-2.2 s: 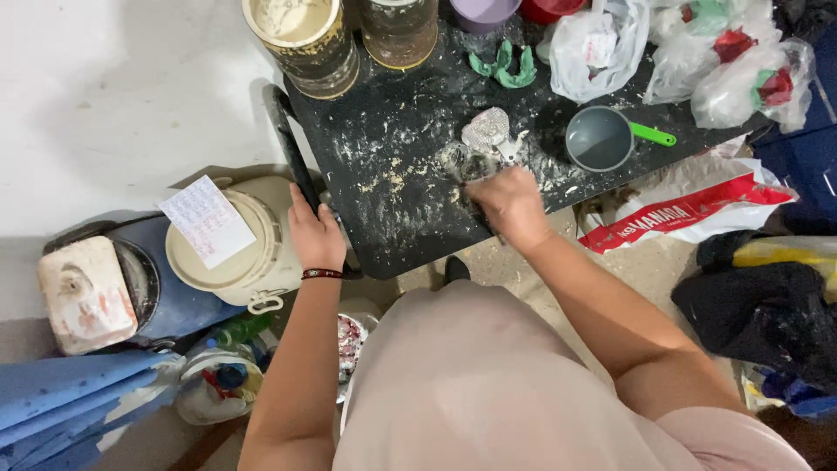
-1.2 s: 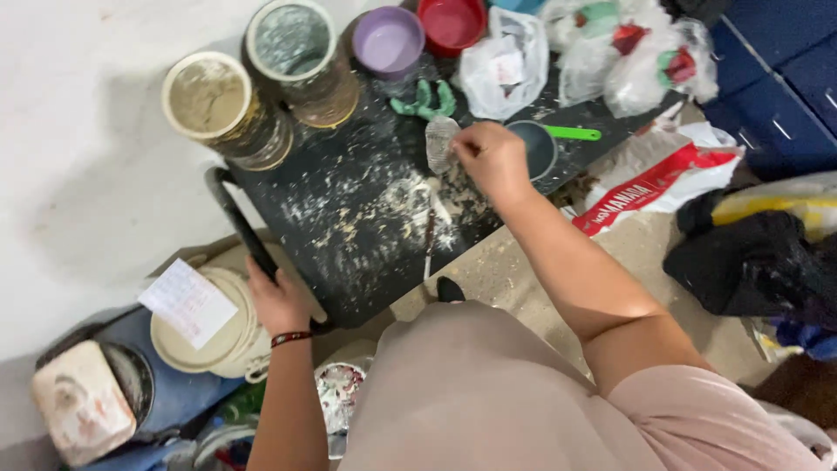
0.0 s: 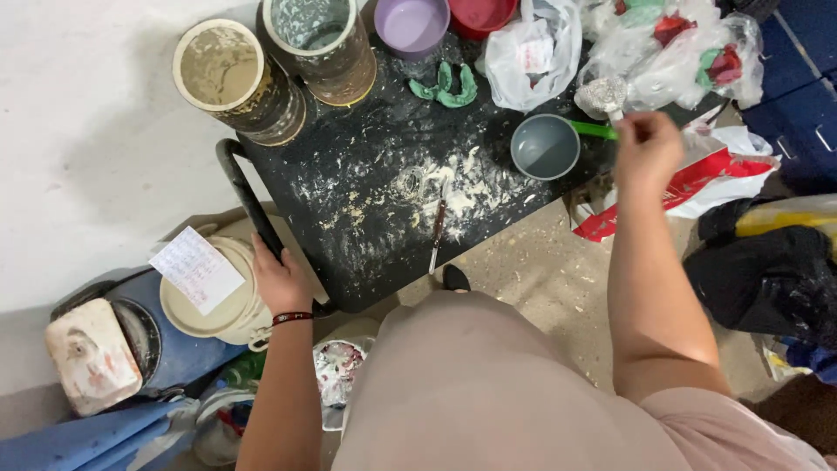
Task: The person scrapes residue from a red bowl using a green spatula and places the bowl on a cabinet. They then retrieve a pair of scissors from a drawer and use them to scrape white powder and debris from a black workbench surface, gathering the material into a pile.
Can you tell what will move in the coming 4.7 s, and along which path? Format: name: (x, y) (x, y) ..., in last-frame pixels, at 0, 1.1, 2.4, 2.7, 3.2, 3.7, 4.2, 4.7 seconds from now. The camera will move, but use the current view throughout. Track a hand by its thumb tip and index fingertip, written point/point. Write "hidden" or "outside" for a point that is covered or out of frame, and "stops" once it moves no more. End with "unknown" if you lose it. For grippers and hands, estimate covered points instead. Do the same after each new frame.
purple bowl: (412, 22) (406, 13) (509, 209) (508, 209) (507, 213) (518, 198) (409, 33) (396, 52)
wood-handled plaster knife: (438, 225) (438, 225) (392, 252) (394, 249) (405, 250) (408, 247) (377, 248) (372, 240)
left hand: (282, 252)/(252, 235) (282, 254)/(253, 239) (395, 273)/(387, 274) (397, 278)/(391, 279) (406, 283)/(399, 283) (408, 282)/(400, 281) (380, 274)/(365, 299) (374, 267)/(372, 282)
right hand: (622, 123)/(626, 122) (416, 62)/(423, 52) (519, 245)/(534, 233) (521, 242)/(535, 231) (518, 245)/(534, 236) (532, 235)/(543, 226) (419, 72)/(430, 73) (414, 95)/(420, 72)

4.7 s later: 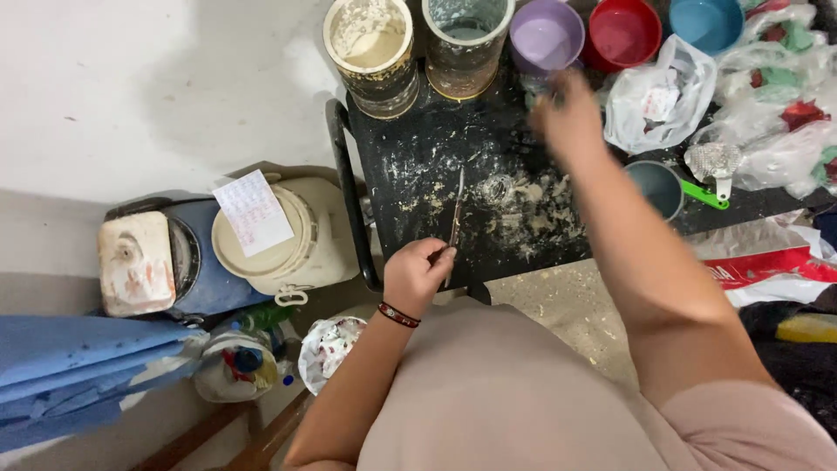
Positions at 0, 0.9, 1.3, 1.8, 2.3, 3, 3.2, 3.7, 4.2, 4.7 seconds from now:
wood-handled plaster knife: (455, 225) (543, 265) (560, 241) (553, 245) (540, 257) (543, 198) (541, 247) (541, 243) (536, 229) (535, 213)
left hand: (450, 252)/(442, 265) (363, 200)/(336, 170) stops
right hand: (540, 99)/(550, 79) (551, 278)/(546, 268) (554, 252)/(554, 247) (548, 254)/(550, 250) (543, 261)/(544, 257) (539, 211)/(541, 208) (542, 254)/(543, 250) (540, 255)/(543, 251) (533, 242)/(537, 240) (533, 230)/(535, 226)

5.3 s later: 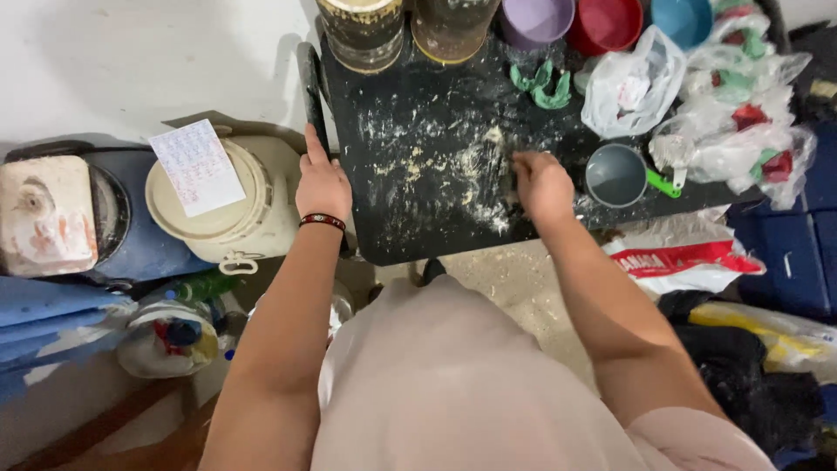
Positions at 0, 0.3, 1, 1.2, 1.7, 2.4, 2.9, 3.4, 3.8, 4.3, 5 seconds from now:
wood-handled plaster knife: (514, 158) (502, 184) (480, 211) (481, 178) (488, 170) (515, 211) (503, 206) (527, 194) (525, 216) (537, 198) (521, 237)
right hand: (512, 178)/(513, 174) (501, 194)/(498, 191) (492, 219)/(487, 211) (483, 198)/(481, 191) (487, 188)/(491, 187) (516, 218)/(516, 213) (509, 220)/(507, 210) (524, 208)/(527, 203) (523, 229)/(522, 225) (532, 210)/(533, 205) (526, 239)/(528, 241)

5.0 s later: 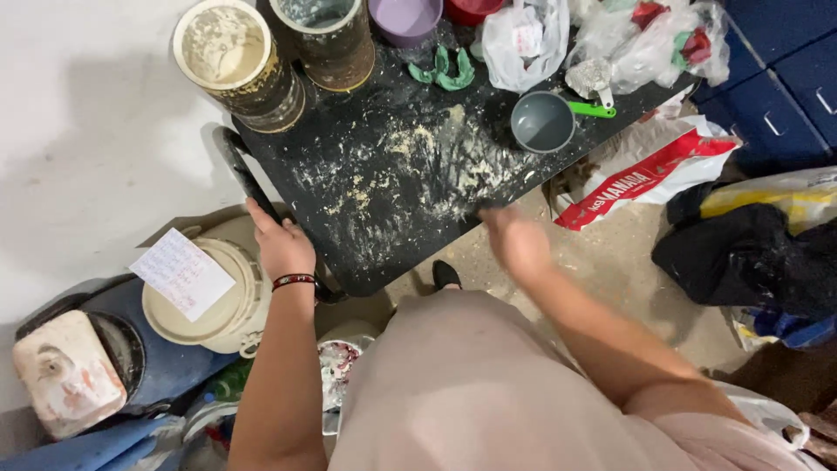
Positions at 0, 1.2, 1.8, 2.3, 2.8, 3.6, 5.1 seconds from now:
wood-handled plaster knife: (481, 212) (489, 211) (509, 168) (509, 166) (502, 219) (462, 227) (571, 120)
grey scoop cup with green handle: (541, 122) (541, 122) (541, 122) (541, 122) (541, 122) (541, 122) (563, 93)
right hand: (486, 211)/(490, 212) (492, 214)/(493, 210) (510, 190)/(508, 187) (510, 186)/(511, 183) (507, 224)/(505, 220) (475, 237)/(470, 231) (565, 129)/(577, 115)

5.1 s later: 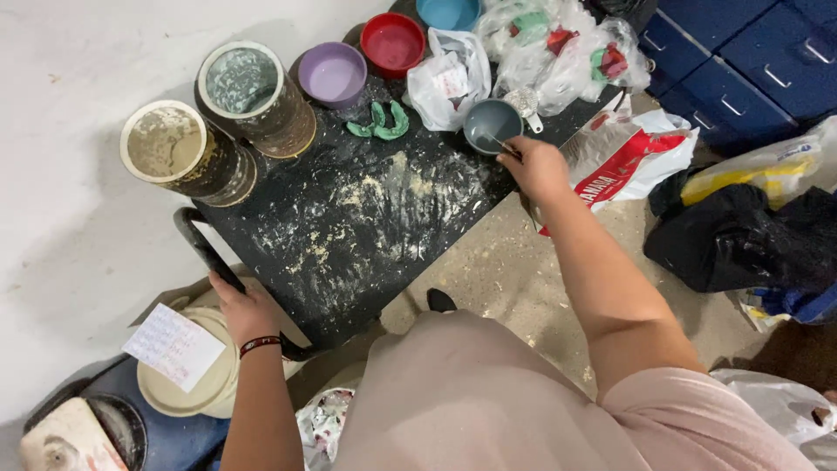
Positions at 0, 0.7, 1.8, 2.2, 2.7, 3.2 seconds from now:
wood-handled plaster knife: (505, 148) (498, 126) stops
right hand: (499, 158)/(509, 144) (438, 217)/(443, 182) (558, 221)/(553, 223) (485, 235)/(485, 223) (441, 191)/(442, 194) (500, 223)/(498, 214)

